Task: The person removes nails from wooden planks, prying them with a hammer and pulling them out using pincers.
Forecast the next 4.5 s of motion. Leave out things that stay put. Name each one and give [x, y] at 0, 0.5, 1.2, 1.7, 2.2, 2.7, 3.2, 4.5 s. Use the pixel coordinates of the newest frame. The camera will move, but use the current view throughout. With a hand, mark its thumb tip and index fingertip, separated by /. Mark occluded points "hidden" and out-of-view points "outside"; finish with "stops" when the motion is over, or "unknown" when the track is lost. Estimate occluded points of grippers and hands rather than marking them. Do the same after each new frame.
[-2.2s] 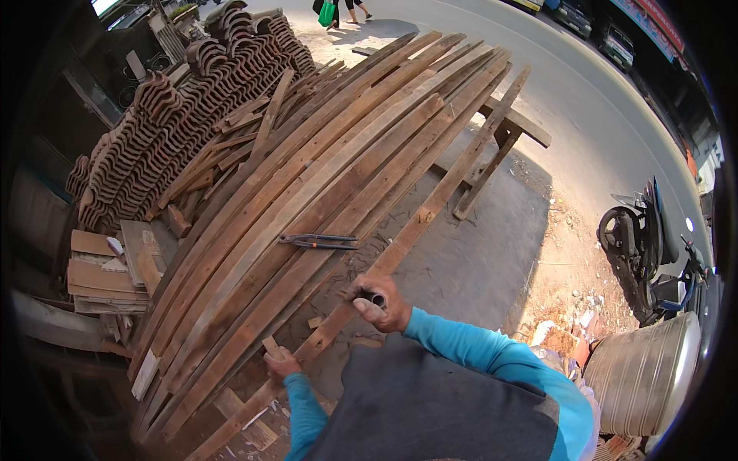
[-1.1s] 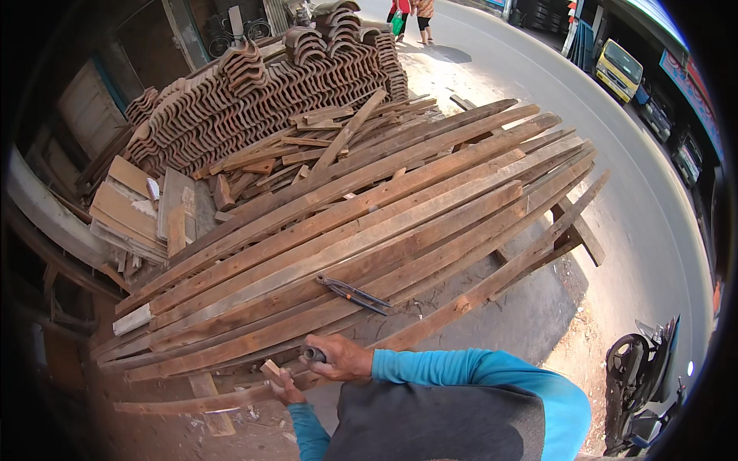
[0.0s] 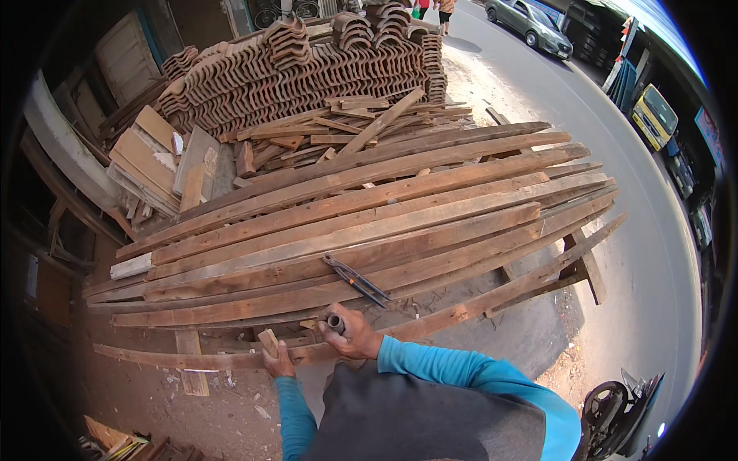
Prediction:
claw hammer: [329, 323] [293, 324] [235, 348] [221, 372] [289, 367] [354, 321] [412, 303] [498, 279]
small wooden block: [270, 343] [316, 351] [306, 349] [301, 348] [294, 344] [312, 336] [331, 307] [448, 348]
left hand: [280, 342]/[265, 344] [324, 354]/[309, 352] [314, 353]/[299, 354] [308, 353]/[298, 352] [307, 351]/[287, 357] [323, 335]/[320, 336] [345, 307]/[336, 303] [456, 358]/[441, 355]
right hand: [322, 330]/[323, 321] [282, 296]/[287, 299] [190, 335]/[206, 333] [197, 368]/[218, 366] [313, 374]/[325, 366] [381, 284]/[387, 299] [439, 276]/[443, 290] [521, 237]/[510, 254]

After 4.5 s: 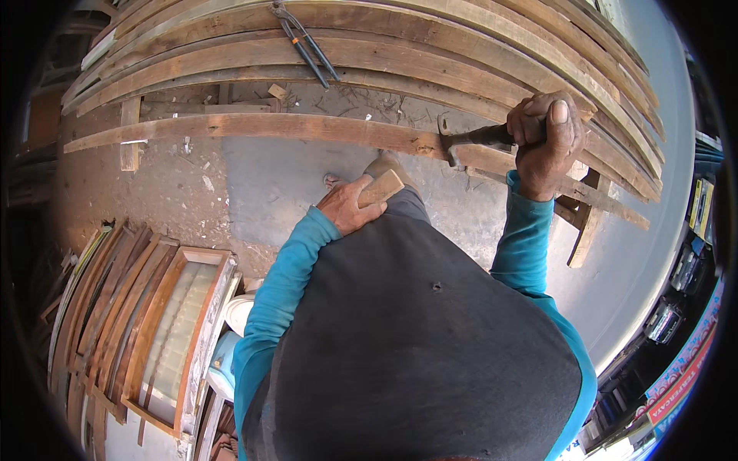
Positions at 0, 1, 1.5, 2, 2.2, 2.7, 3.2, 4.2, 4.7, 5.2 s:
claw hammer: [487, 136] [400, 120] [357, 105] [363, 118] [351, 115] [394, 144] [419, 164] [543, 166] [570, 222] [608, 265]
small wooden block: [382, 188] [422, 152] [423, 152] [419, 153] [422, 150] [425, 144] [424, 141] [416, 151] [431, 128] [445, 169]
left hand: [384, 207]/[372, 192] [434, 161]/[407, 150] [436, 157]/[412, 157] [436, 159]/[403, 158] [439, 155]/[404, 158] [441, 148]/[413, 156] [438, 146]/[411, 151] [427, 163]/[400, 134] [430, 126]/[416, 104] [444, 179]/[438, 169]
right hand: [562, 104]/[528, 115] [289, 62]/[330, 76] [240, 91]/[266, 84] [236, 114]/[256, 97] [233, 127]/[263, 111] [295, 129]/[252, 154] [300, 174]/[332, 144] [573, 194]/[558, 197] [565, 220]/[560, 222] [639, 278]/[624, 279]

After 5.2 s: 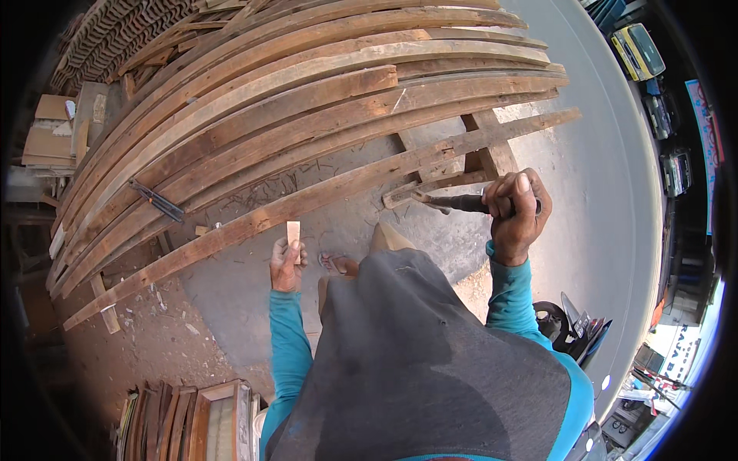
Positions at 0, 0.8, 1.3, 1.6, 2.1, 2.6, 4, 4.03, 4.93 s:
claw hammer: [464, 203] [532, 153] [522, 150] [515, 138] [476, 127] [476, 135] [421, 186] [423, 184] [488, 136]
small wooden block: [293, 234] [393, 189] [399, 175] [397, 184] [396, 179] [396, 173] [378, 183] [377, 184] [395, 173]
left hand: [292, 243]/[293, 237] [406, 193]/[392, 195] [415, 183]/[404, 184] [408, 186]/[401, 191] [403, 187]/[399, 192] [405, 179]/[405, 183] [333, 203]/[338, 213] [329, 202]/[333, 214] [409, 183]/[384, 167]
right hand: [524, 178]/[508, 197] [545, 143]/[538, 156] [543, 146]/[531, 157] [515, 122]/[522, 139] [457, 116]/[468, 127] [472, 113]/[481, 124] [425, 205]/[420, 200] [426, 199]/[423, 193] [504, 136]/[503, 145]

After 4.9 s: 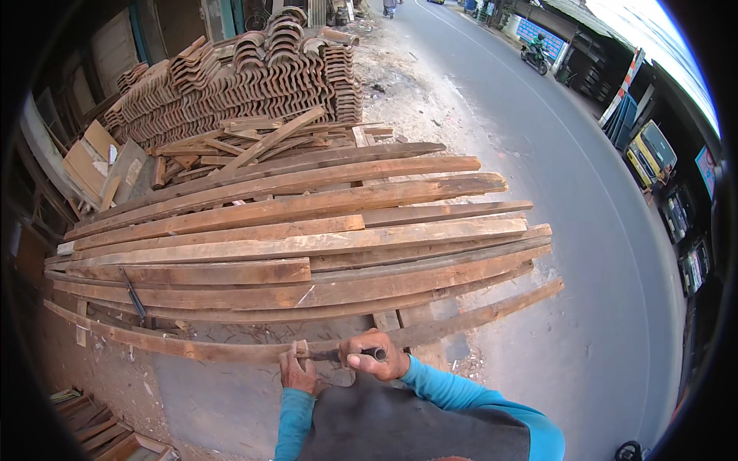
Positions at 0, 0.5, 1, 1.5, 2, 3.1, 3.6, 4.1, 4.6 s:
claw hammer: [334, 355] [328, 364] [353, 370] [467, 346] [416, 359] [255, 304] [304, 366] [379, 363] [409, 380]
small wooden block: [301, 349] [299, 346] [268, 337] [299, 361] [360, 364] [374, 352] [377, 349] [372, 351] [333, 348]
left hand: [312, 361]/[291, 342] [303, 360]/[292, 342] [256, 339]/[263, 333] [300, 367]/[304, 359] [364, 368]/[359, 360] [372, 352]/[377, 352] [371, 349]/[380, 349] [371, 352]/[373, 354] [327, 356]/[345, 347]
right hand: [351, 358]/[360, 364] [337, 371]/[349, 375] [336, 381]/[358, 383] [537, 325]/[512, 337] [409, 356]/[419, 361] [231, 327]/[256, 325] [260, 341]/[285, 346] [458, 307]/[455, 326] [499, 351]/[488, 360]

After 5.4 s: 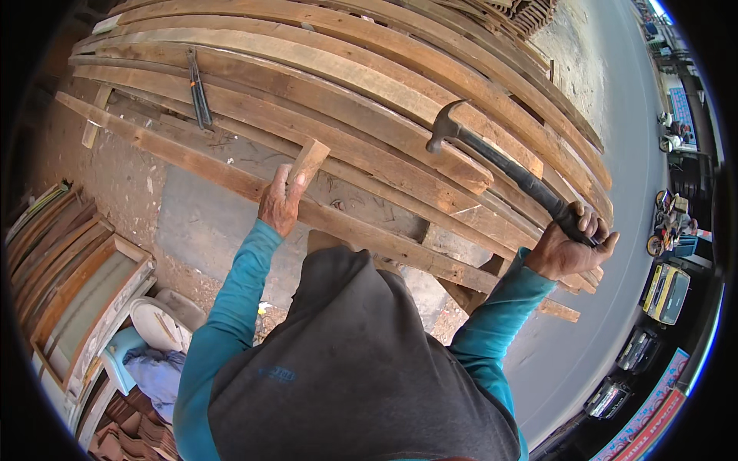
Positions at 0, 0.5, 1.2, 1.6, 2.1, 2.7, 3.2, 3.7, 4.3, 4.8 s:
claw hammer: [510, 168] [460, 130] [459, 141] stops
small wooden block: [308, 163] [327, 49] [311, 34] stops
metal pincers: [198, 90] [198, 90] [202, 75] [373, 338] [308, 320] [312, 305] [345, 294] [428, 328] [488, 336] [502, 335]
long wooden plank: [317, 216] [317, 216] [317, 216] [317, 216] [370, 222] [258, 185] [301, 201] [357, 222] [347, 223] [353, 219]
left hand: [303, 175]/[298, 169] [315, 57]/[285, 41] [215, 86]/[205, 80] [346, 324]/[375, 317] [346, 235]/[374, 210] [225, 192]/[248, 171] [300, 210]/[325, 178] [356, 248]/[381, 221] [353, 252]/[371, 229] [358, 249]/[375, 225]
right hand: [613, 233]/[595, 229] [512, 204]/[487, 192] [379, 266]/[365, 260] [374, 319]/[370, 304] [314, 316]/[312, 309] [307, 298]/[309, 293] [343, 293]/[344, 286] [426, 330]/[424, 320] [489, 339]/[486, 329] [500, 337]/[495, 328]

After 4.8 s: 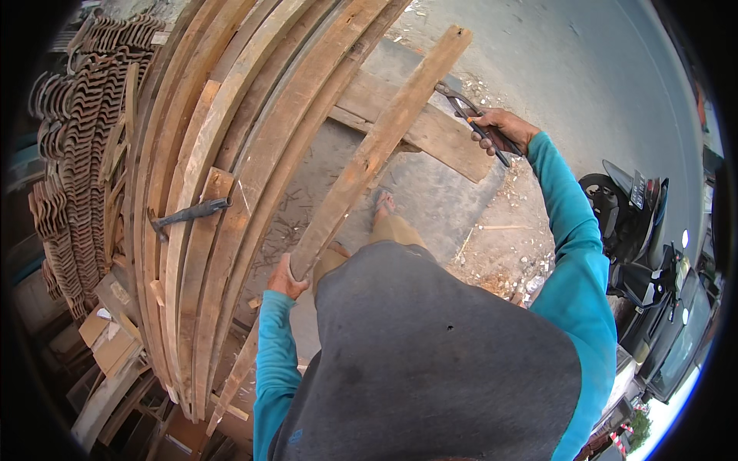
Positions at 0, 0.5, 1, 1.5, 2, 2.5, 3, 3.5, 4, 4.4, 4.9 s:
metal pincers: [470, 118] [437, 167] [429, 205] [459, 156] [464, 146] [406, 224] [428, 195] [420, 200] [392, 239] [421, 210] [373, 221]
right hand: [476, 120]/[462, 122] [430, 169]/[425, 165] [436, 209]/[425, 198] [467, 159]/[452, 149] [464, 150]/[454, 151] [407, 217]/[400, 217] [435, 198]/[422, 191] [414, 198]/[410, 207] [395, 243]/[386, 232] [420, 211]/[412, 203] [371, 216]/[366, 220]

